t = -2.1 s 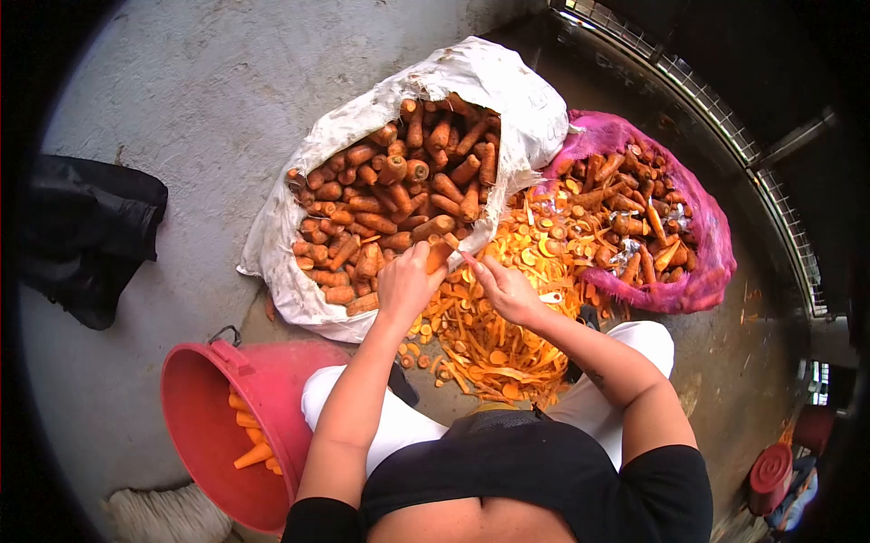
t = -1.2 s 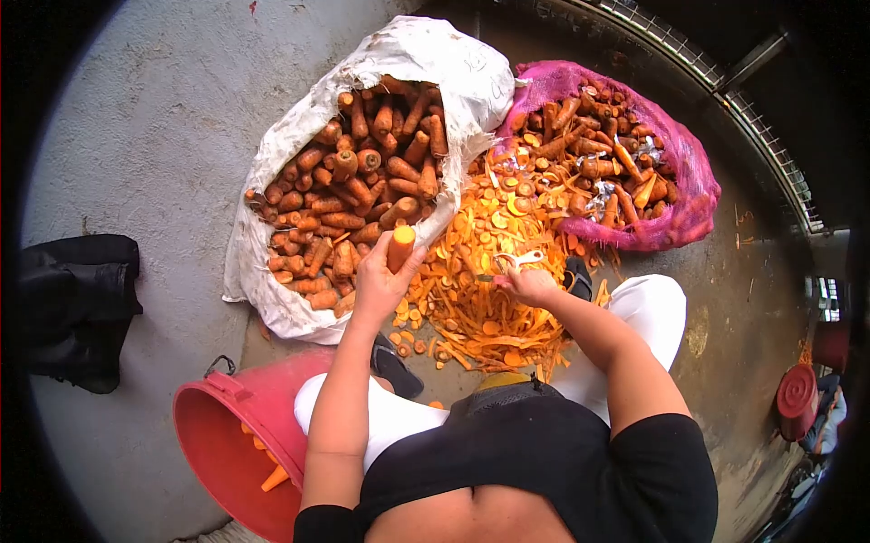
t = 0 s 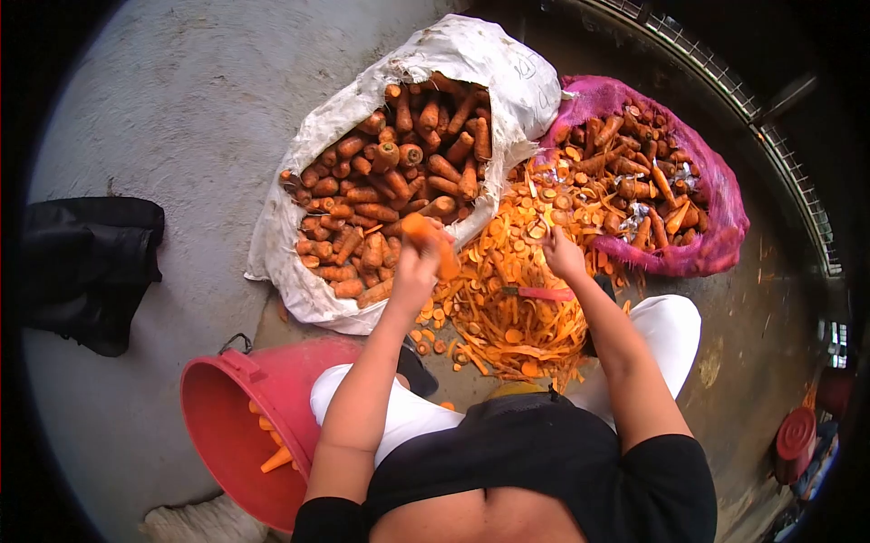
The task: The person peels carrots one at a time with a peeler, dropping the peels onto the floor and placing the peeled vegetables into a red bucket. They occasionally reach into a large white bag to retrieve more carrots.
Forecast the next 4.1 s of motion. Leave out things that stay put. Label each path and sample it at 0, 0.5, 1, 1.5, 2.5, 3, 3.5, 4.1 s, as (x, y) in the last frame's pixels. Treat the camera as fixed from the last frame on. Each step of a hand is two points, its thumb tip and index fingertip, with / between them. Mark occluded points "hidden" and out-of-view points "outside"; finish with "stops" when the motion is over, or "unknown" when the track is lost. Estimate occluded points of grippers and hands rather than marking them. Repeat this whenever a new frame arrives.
large carrot: (430, 246) (450, 265) (451, 263) (458, 268) (483, 300) (460, 278) (474, 286) (471, 278)
white Y-shaped peeler: (549, 225) (530, 188) (516, 224) (479, 293) (493, 246) (487, 261) (481, 300) (523, 213)
left hand: (435, 237)/(438, 228) (428, 240)/(458, 240) (434, 238)/(457, 245) (452, 253)/(470, 253) (474, 269)/(497, 278) (445, 257)/(469, 257) (457, 259)/(480, 260) (454, 262)/(480, 267)
right hand: (543, 249)/(551, 238) (517, 190)/(536, 228) (505, 185)/(513, 208) (470, 254)/(489, 264) (500, 209)/(514, 225) (484, 224)/(494, 236) (473, 258)/(497, 270) (513, 183)/(519, 202)

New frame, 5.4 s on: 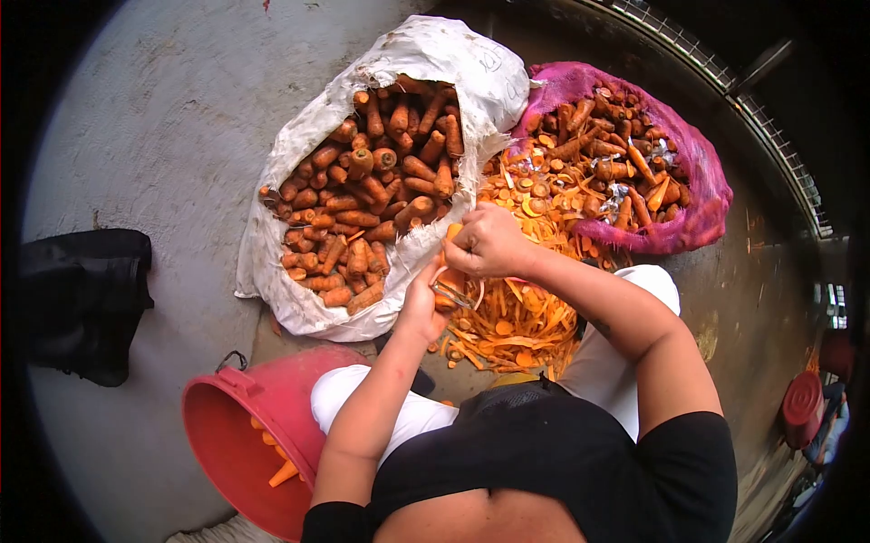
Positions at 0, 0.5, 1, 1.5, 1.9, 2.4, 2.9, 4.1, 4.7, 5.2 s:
white Y-shaped peeler: (458, 286) (488, 203) (458, 289) (482, 229) (459, 289) (494, 199) (469, 268) (510, 161) (455, 286) (469, 230)
left hand: (435, 255)/(456, 251) (431, 254)/(460, 259) (434, 255)/(457, 254) (431, 254)/(457, 252) (435, 255)/(457, 253) (430, 258)/(458, 256) (432, 254)/(455, 250) (431, 259)/(460, 261) (429, 255)/(453, 252) (416, 253)/(445, 254)
right hand: (449, 248)/(469, 257) (483, 172)/(494, 193) (448, 248)/(471, 257) (477, 181)/(486, 202) (447, 248)/(467, 257) (482, 171)/(491, 191) (452, 225)/(474, 237) (512, 145)/(522, 166) (442, 239)/(463, 249) (463, 190)/(473, 211)

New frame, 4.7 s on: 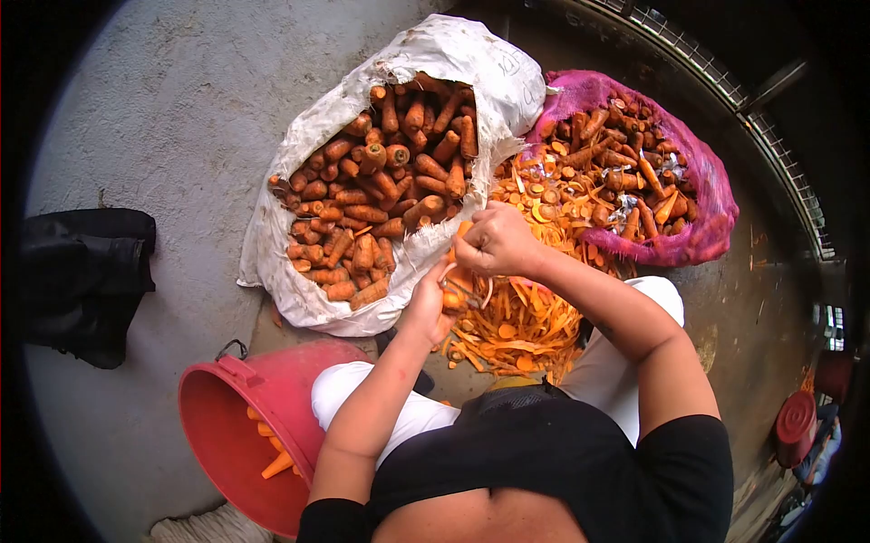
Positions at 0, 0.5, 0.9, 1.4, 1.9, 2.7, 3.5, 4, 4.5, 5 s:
white Y-shaped peeler: (468, 286) (484, 231) (465, 287) (491, 219) (472, 253) (464, 278) (464, 297) (489, 220) (481, 249) (459, 291)
left hand: (442, 254)/(467, 253) (430, 251)/(458, 254) (444, 254)/(464, 251) (437, 254)/(464, 260) (447, 263)/(470, 266) (445, 263)/(466, 261) (442, 260)/(466, 264) (435, 257)/(470, 263) (448, 265)/(471, 273) (433, 260)/(457, 258)
right hand: (458, 239)/(478, 250) (481, 191)/(489, 213) (454, 246)/(475, 255) (485, 175)/(490, 200) (468, 215)/(483, 228) (459, 238)/(480, 249) (457, 252)/(478, 261) (489, 179)/(492, 199) (478, 204)/(486, 220) (453, 244)/(472, 258)

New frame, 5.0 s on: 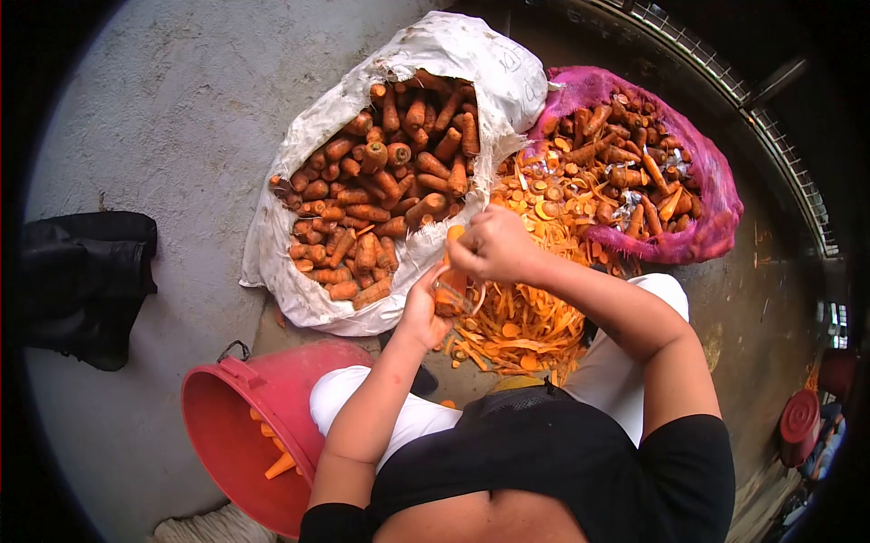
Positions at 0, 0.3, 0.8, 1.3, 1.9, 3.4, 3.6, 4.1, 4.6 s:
white Y-shaped peeler: (461, 292) (480, 249) (470, 278) (522, 195) (473, 275) (473, 270) (468, 286) (515, 185) (472, 303)
left hand: (434, 259)/(459, 257) (449, 271)/(474, 277) (442, 266)/(465, 265) (453, 266)/(483, 268) (448, 265)/(472, 268) (434, 256)/(459, 256) (441, 257)/(460, 255) (448, 257)/(485, 258) (442, 260)/(469, 262)
right hand: (454, 244)/(474, 257) (478, 203)/(491, 220) (459, 234)/(475, 248) (519, 168)/(536, 184) (467, 231)/(483, 245) (461, 225)/(478, 244) (459, 241)/(479, 249) (523, 164)/(534, 182) (463, 253)/(486, 266)

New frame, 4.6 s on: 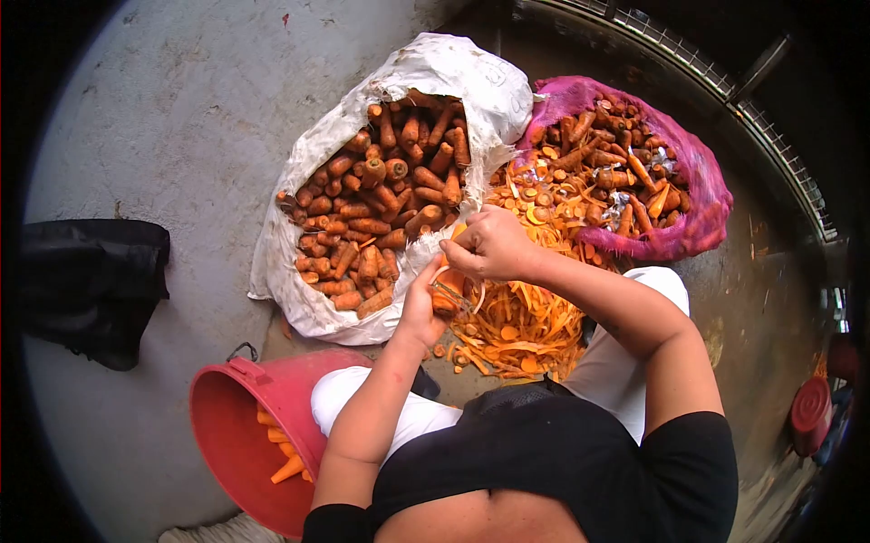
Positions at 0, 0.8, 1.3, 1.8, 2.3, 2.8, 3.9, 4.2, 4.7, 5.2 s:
large carrot: (449, 278) (439, 272) (453, 271) (454, 273) (430, 270) (412, 258) (466, 285) (429, 269) (423, 262) (420, 259)
red-handled knife: (547, 284) (547, 284) (547, 284) (547, 284) hidden hidden (478, 214) (492, 219) (469, 256) (462, 262)
white Y-shaped peeler: (459, 289) (463, 213) (464, 296) (526, 201) (528, 277) (526, 281) (516, 281) (512, 282) hidden hidden
left hand: (433, 254)/(457, 256) (423, 251)/(463, 267) (432, 253)/(463, 254) (439, 258)/(481, 260) (426, 256)/(436, 255) (413, 248)/(416, 244) (473, 307)/(480, 276) (430, 276)/(420, 262) (414, 277)/(406, 263) (410, 275)/(403, 262)
right hand: (449, 244)/(471, 256) (469, 182)/(479, 224) (452, 254)/(473, 264) (526, 191)/(544, 206) (535, 290)/(542, 279) (539, 299)/(545, 294) (488, 261)/(486, 251) (495, 258)/(494, 254) (490, 276)/(495, 297) (480, 281)/(490, 299)

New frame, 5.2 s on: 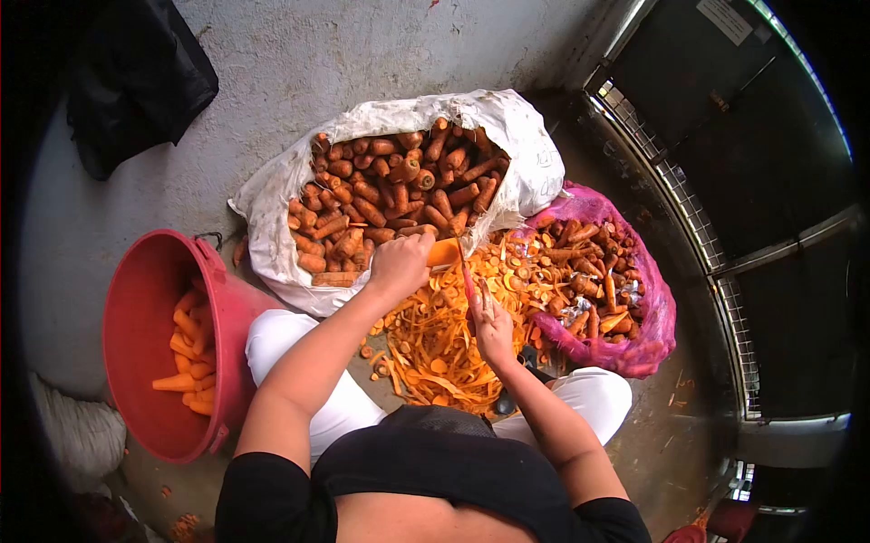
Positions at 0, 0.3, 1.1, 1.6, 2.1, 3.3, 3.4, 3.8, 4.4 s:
large carrot: (434, 254) (436, 248) (433, 249) (428, 258) (431, 259) (448, 307) (453, 309) (485, 324) (461, 309)
red-handled knife: (466, 274) (469, 271) (464, 268) (460, 277) (460, 278) (476, 324) (480, 327) (492, 332) (504, 340)
white Y-shaped peeler: hidden hidden hidden hidden hidden (487, 343) (494, 348) (500, 337) (509, 358)
left hand: (417, 261)/(420, 248) (421, 250)/(424, 241) (417, 253)/(423, 243) (416, 266)/(419, 256) (417, 265)/(421, 255) (441, 328)/(443, 316) (446, 336)/(446, 325) (471, 352)/(481, 343) (453, 312)/(457, 295)
right hand: (477, 295)/(472, 314) (475, 293)/(468, 312) (471, 287)/(466, 315) (466, 289)/(462, 319) (466, 289)/(464, 313) (480, 352)/(481, 352) (485, 355)/(485, 352) (496, 341)/(499, 350) (500, 357)/(493, 354)

